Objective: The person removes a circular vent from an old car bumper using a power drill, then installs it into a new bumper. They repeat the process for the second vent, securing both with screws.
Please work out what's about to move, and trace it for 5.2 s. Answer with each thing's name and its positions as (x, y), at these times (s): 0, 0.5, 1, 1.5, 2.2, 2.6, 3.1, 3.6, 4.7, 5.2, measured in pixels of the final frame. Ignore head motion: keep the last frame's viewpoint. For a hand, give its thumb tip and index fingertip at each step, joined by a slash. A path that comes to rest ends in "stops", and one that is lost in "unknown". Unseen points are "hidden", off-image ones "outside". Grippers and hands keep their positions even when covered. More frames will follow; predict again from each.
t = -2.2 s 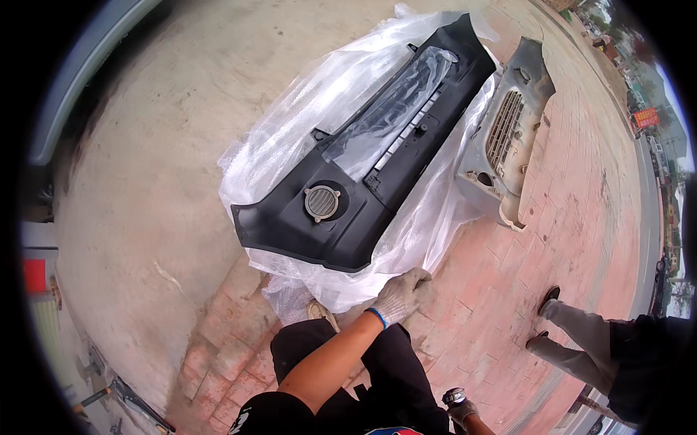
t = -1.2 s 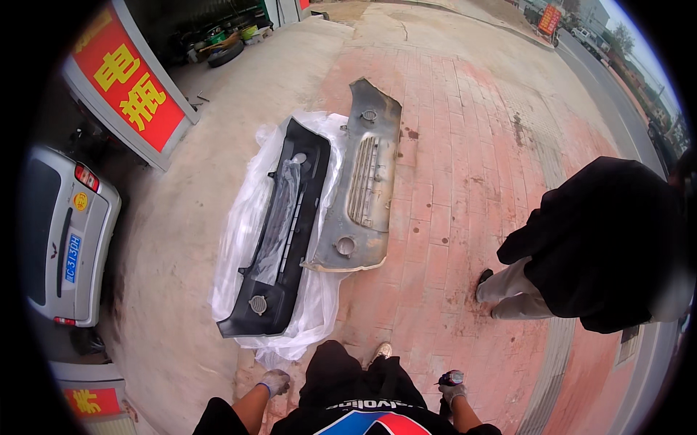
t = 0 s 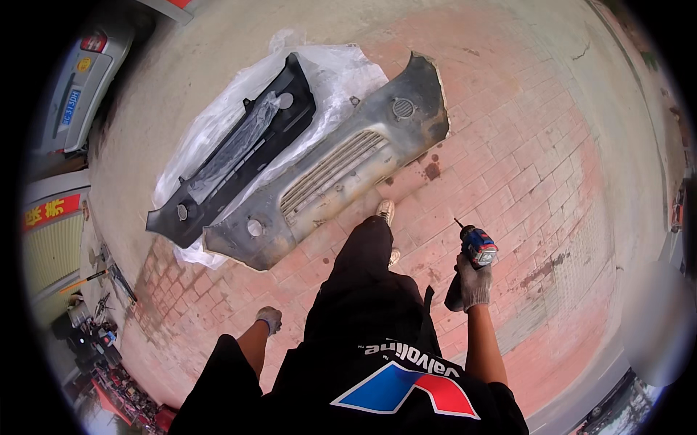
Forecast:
blue cordless drill: (476, 249) (444, 99) (412, 91) (401, 96) (404, 101) (408, 99) (422, 101) (416, 111) (410, 121) (409, 118)
left hand: (282, 314)/(283, 317) (409, 144)/(411, 146) (401, 101)/(392, 102) (409, 108)/(398, 106) (404, 105)/(400, 107) (405, 108)/(399, 106) (391, 124)/(392, 125) (397, 125)/(399, 126) (406, 126)/(403, 124) (405, 127)/(401, 125)
right hand: (460, 258)/(466, 253) (437, 107)/(440, 107) (410, 99)/(411, 96) (406, 101)/(407, 92) (410, 104)/(406, 94) (413, 105)/(410, 93) (425, 109)/(424, 102) (419, 120)/(417, 113) (416, 127)/(407, 112) (416, 125)/(409, 111)

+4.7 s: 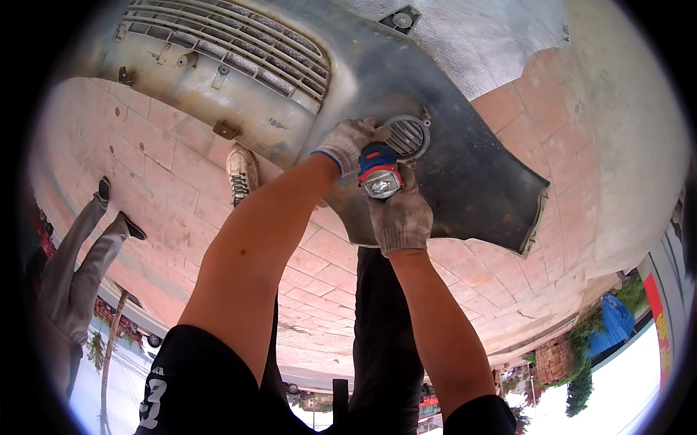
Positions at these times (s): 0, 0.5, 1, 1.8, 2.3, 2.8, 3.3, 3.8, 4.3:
blue cordless drill: (379, 172) (384, 172) (438, 207) (440, 210) (432, 204) (435, 206) (438, 208) (470, 323) (509, 362)
left hand: (375, 145)/(381, 137) (373, 141)/(377, 130) (372, 143)/(380, 127) (374, 140)/(379, 128) (409, 178)/(413, 165) (414, 175)/(420, 168) (413, 175)/(421, 165) (393, 228)/(395, 226) (428, 324)/(436, 312)
right hand: (364, 192)/(403, 160) (368, 193)/(406, 166) (417, 209)/(426, 204) (422, 209)/(424, 207) (415, 204)/(428, 199) (415, 208)/(428, 203) (422, 212)/(433, 207) (446, 330)/(455, 320) (490, 369)/(496, 358)

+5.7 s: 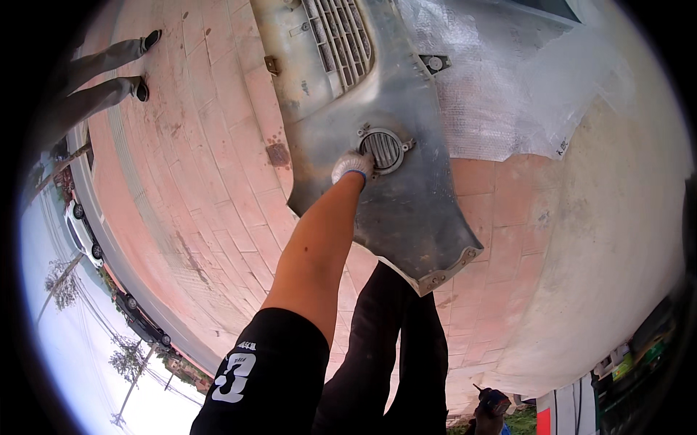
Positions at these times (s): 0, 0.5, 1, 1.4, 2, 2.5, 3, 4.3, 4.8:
blue cordless drill: (492, 402) (571, 369) (674, 227) hidden (655, 122) (611, 81) hidden hidden hidden
round slatted vent: (381, 150) (345, 140) (428, 85) outside outside outside outside outside outside
left hand: (374, 153)/(361, 160) (331, 154)/(333, 166) (398, 110)/(393, 125) outside outside outside outside outside/(494, 4) outside/(493, 9)
right hand: (484, 407)/(489, 399) (554, 377)/(561, 366) (656, 238)/(651, 232) unknown

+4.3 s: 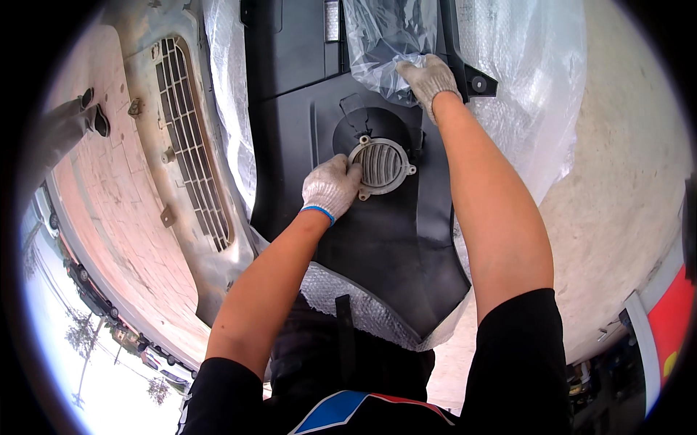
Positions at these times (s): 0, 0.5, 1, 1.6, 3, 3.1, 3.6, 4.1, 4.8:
long part in clear plastic bag: (390, 43) (391, 29) (385, 39) stops
left hand: (358, 164)/(346, 174) (360, 161)/(345, 178) (363, 161)/(353, 170) (310, 226)/(325, 209) (296, 232)/(301, 232) (300, 227)/(305, 228) (319, 194)/(322, 191) (308, 213)/(304, 221) (321, 201)/(321, 204)
right hand: (400, 63)/(419, 64) (409, 77)/(426, 72) (386, 134)/(396, 130) (337, 247)/(340, 219) (426, 167)/(431, 163) (427, 167)/(432, 163) (430, 167)/(439, 159) (427, 167)/(432, 159) (459, 151)/(470, 139)

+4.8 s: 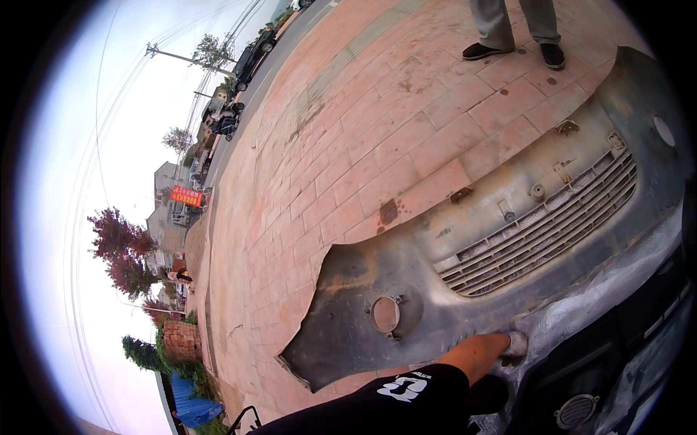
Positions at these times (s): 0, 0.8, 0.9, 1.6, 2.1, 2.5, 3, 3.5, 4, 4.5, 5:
left hand: (515, 363)/(511, 363) (522, 363)/(518, 364) (508, 364)/(504, 365) (510, 362)/(504, 360) (501, 354)/(495, 355) (465, 354)/(459, 356) (526, 421)/(525, 416) outside outside outside unknown
right hand: (574, 434)/(580, 433) (575, 432)/outside (570, 425)/(569, 430) (574, 421)/(566, 428) (576, 414)/(576, 417) (573, 394)/(571, 395) (571, 414)/(576, 409) outside outside outside outside

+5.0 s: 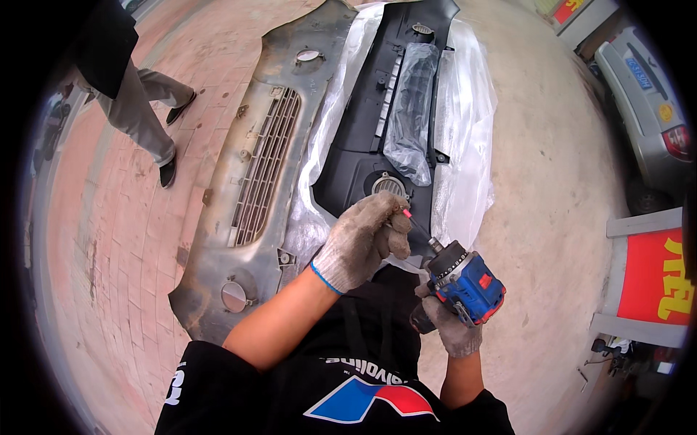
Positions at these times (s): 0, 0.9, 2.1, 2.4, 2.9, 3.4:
blue cordless drill: (463, 285) (433, 225) (425, 205) stops
left hand: (382, 197)/(403, 206) (415, 198)/(418, 203) (395, 204)/(392, 204) (378, 189)/(377, 185) stops
right hand: (426, 301)/(432, 282) (442, 245)/(442, 217) (437, 221)/(431, 207) (429, 226)/(429, 211) (428, 222)/(426, 209) (427, 221)/(426, 211)

